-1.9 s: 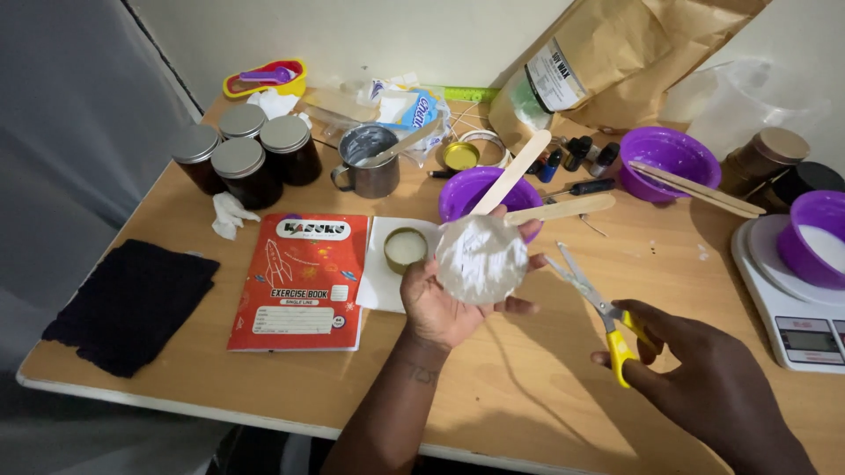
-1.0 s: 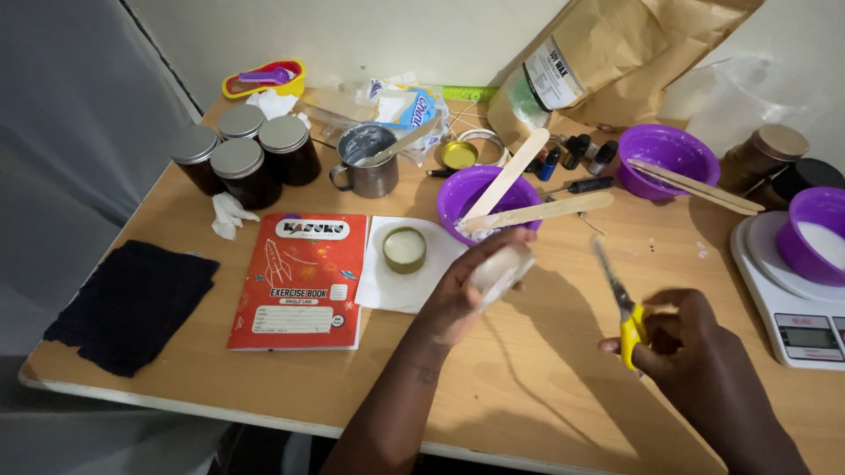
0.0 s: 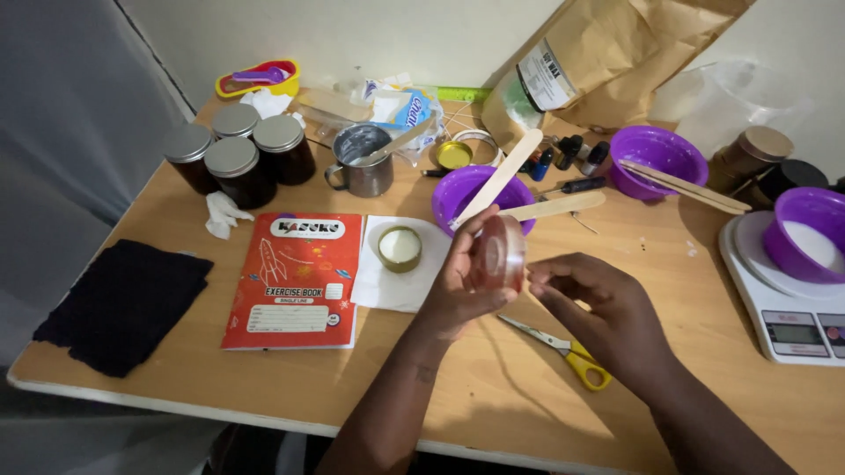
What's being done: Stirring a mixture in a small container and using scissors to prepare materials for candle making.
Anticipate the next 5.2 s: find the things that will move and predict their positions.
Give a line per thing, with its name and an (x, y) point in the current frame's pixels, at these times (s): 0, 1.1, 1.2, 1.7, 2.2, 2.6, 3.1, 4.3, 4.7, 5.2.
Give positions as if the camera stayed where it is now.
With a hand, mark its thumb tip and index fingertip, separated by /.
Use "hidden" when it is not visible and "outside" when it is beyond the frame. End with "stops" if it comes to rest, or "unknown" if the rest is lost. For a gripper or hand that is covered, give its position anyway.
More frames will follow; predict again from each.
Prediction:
round foil-covered container: (498, 256) (498, 260) (506, 254) (496, 246) (503, 250) (509, 254) (509, 253) (492, 248) (506, 256) (515, 267)
left hand: (512, 300)/(486, 205) (525, 308)/(469, 224) (534, 310)/(480, 220) (507, 262)/(490, 230) (526, 282)/(501, 224) (523, 286)/(503, 226) (525, 287)/(508, 226) (507, 275)/(488, 227) (515, 273)/(505, 237) (524, 279)/(532, 243)
right hand: (534, 291)/(530, 275) (542, 277)/(530, 286) (555, 271)/(547, 277) (528, 282)/(528, 268) (540, 287)/(529, 286) (546, 288)/(535, 291) (542, 284)/(538, 286) (570, 254)/(561, 240) (560, 257)/(552, 240) (570, 258)/(555, 248)

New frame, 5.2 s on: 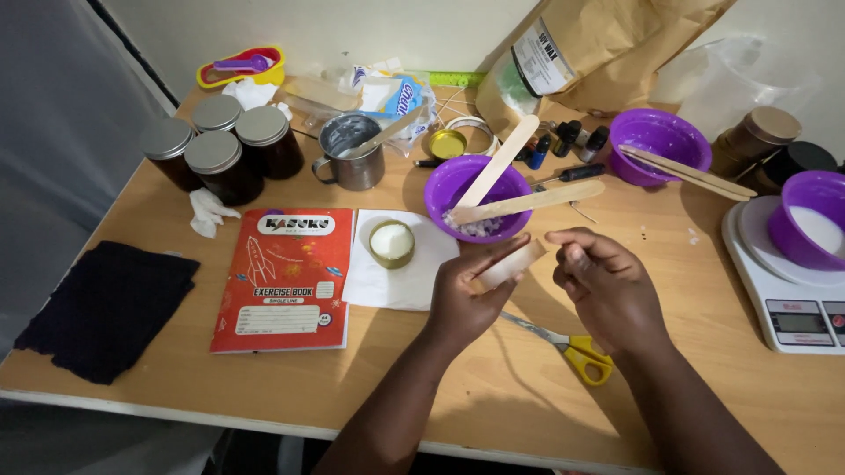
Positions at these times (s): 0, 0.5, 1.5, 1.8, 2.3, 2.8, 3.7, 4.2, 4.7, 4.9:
round foil-covered container: (510, 264) (515, 276) (520, 292) (507, 278) (508, 271) (510, 268) (510, 274) (513, 250) (506, 242) (507, 243)
left hand: (520, 275)/(527, 238) (527, 289)/(539, 252) (528, 297)/(520, 251) (521, 286)/(506, 237) (531, 279)/(516, 239) (533, 278)/(526, 247) (526, 270)/(513, 243) (468, 237)/(498, 226) (525, 282)/(484, 212) (518, 274)/(482, 210)
right hand: (567, 252)/(551, 243) (539, 274)/(533, 274) (578, 256)/(580, 269) (582, 241)/(588, 231) (540, 256)/(544, 243) (551, 247)/(550, 249) (541, 277)/(541, 288) (504, 300)/(513, 268) (544, 274)/(535, 273) (550, 264)/(535, 272)

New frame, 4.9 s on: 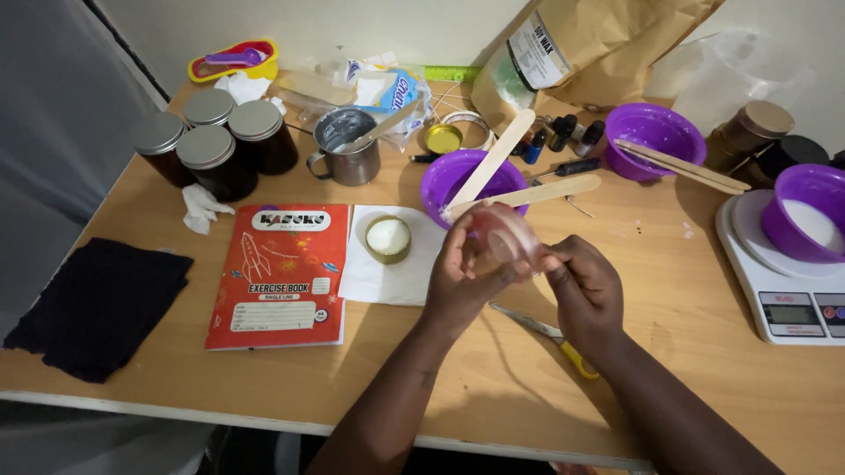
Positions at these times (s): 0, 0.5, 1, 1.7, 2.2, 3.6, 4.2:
round foil-covered container: (506, 237) (517, 251) (511, 255) (516, 263) (515, 265) (518, 282) (511, 261)
left hand: (517, 268)/(480, 204) (515, 248)/(502, 229) (528, 264)/(501, 219) (521, 275)/(503, 278) (522, 273)/(499, 277) (524, 270)/(538, 268) (515, 256)/(513, 234)
right hand: (549, 258)/(533, 267) (560, 251)/(543, 265) (551, 256)/(537, 277) (547, 264)/(537, 281) (545, 262)/(540, 283) (533, 263)/(519, 273) (535, 273)/(536, 280)

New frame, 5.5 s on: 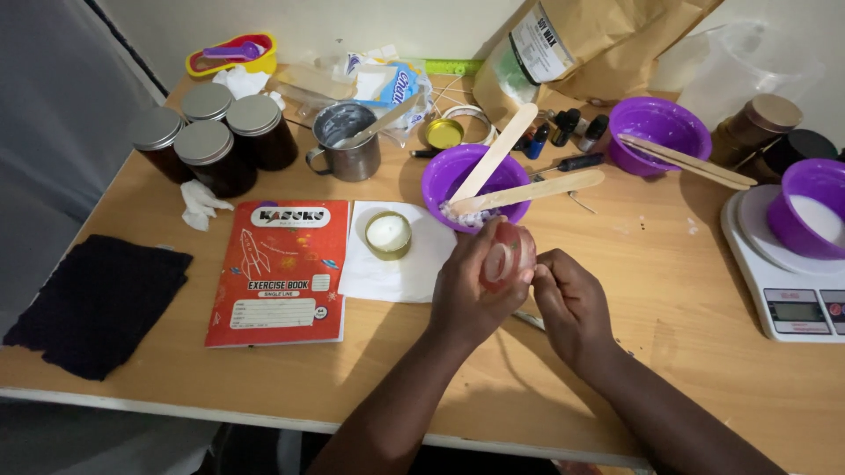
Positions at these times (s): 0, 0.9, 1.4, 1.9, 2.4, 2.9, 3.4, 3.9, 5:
round foil-covered container: (506, 257) (516, 288) (503, 276) (512, 276) (516, 270) (531, 278) (532, 277) (534, 279) (526, 283)
left hand: (527, 275)/(502, 217) (515, 269)/(527, 288) (477, 221)/(542, 243) (493, 237)/(536, 255) (519, 252)/(532, 241) (536, 265)/(547, 234) (534, 268)/(550, 238) (538, 267)/(551, 235) (500, 257)/(549, 284)
right hand: (541, 268)/(527, 283) (539, 274)/(543, 292) (583, 242)/(589, 261) (592, 283)/(589, 295) (533, 259)/(540, 248) (553, 263)/(550, 262) (554, 264)/(548, 265) (560, 261)/(555, 266) (556, 258)/(560, 253)

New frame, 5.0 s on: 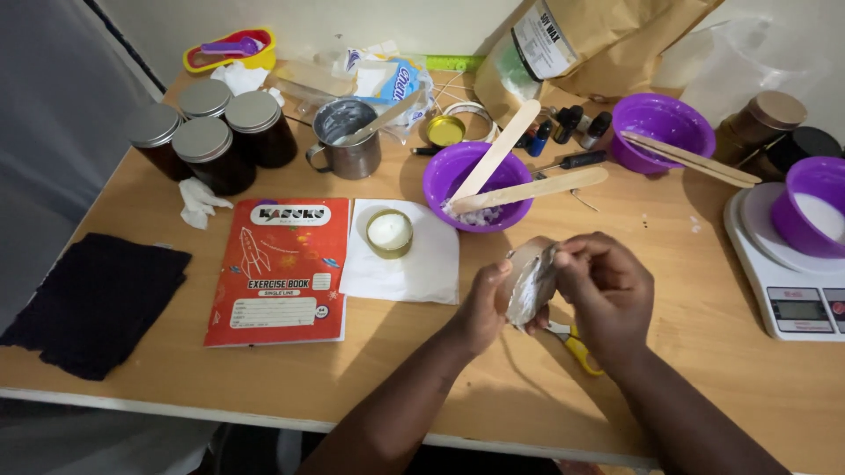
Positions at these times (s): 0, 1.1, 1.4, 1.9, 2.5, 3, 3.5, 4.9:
round foil-covered container: (529, 281) (537, 286) (532, 285) (526, 282) (518, 277) (514, 268) (529, 269) (499, 266)
left hand: (503, 255)/(552, 282) (507, 240)/(559, 243) (492, 236)/(557, 241) (486, 238)/(550, 239) (500, 239)/(550, 249) (508, 247)/(532, 240) (528, 265)/(540, 232) (465, 226)/(525, 217)
right hand: (560, 256)/(564, 252) (607, 220)/(606, 222) (601, 226)/(601, 220) (588, 238)/(575, 230) (549, 252)/(550, 245) (544, 260)/(540, 249) (550, 263)/(549, 270) (578, 241)/(588, 249)

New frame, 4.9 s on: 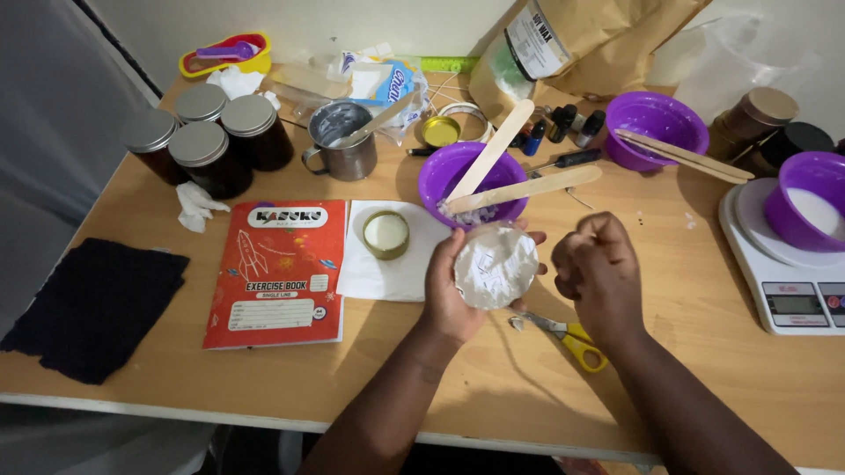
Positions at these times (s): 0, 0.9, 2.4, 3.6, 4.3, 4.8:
round foil-covered container: (495, 267) (521, 283) (510, 252) (464, 243) (484, 254) (521, 285)
small foil scrap: (516, 322) (516, 322) (516, 322) (516, 322) (512, 318) (441, 214)
left hand: (461, 228)/(520, 217) (507, 259)/(547, 243) (521, 268)/(506, 211) (425, 234)/(454, 201) (481, 242)/(485, 211) (533, 278)/(530, 265)
right hand: (572, 241)/(583, 249) (560, 257)/(550, 257) (537, 268)/(525, 287) (530, 290)/(519, 283) (534, 321)/(524, 313) (481, 202)/(468, 197)

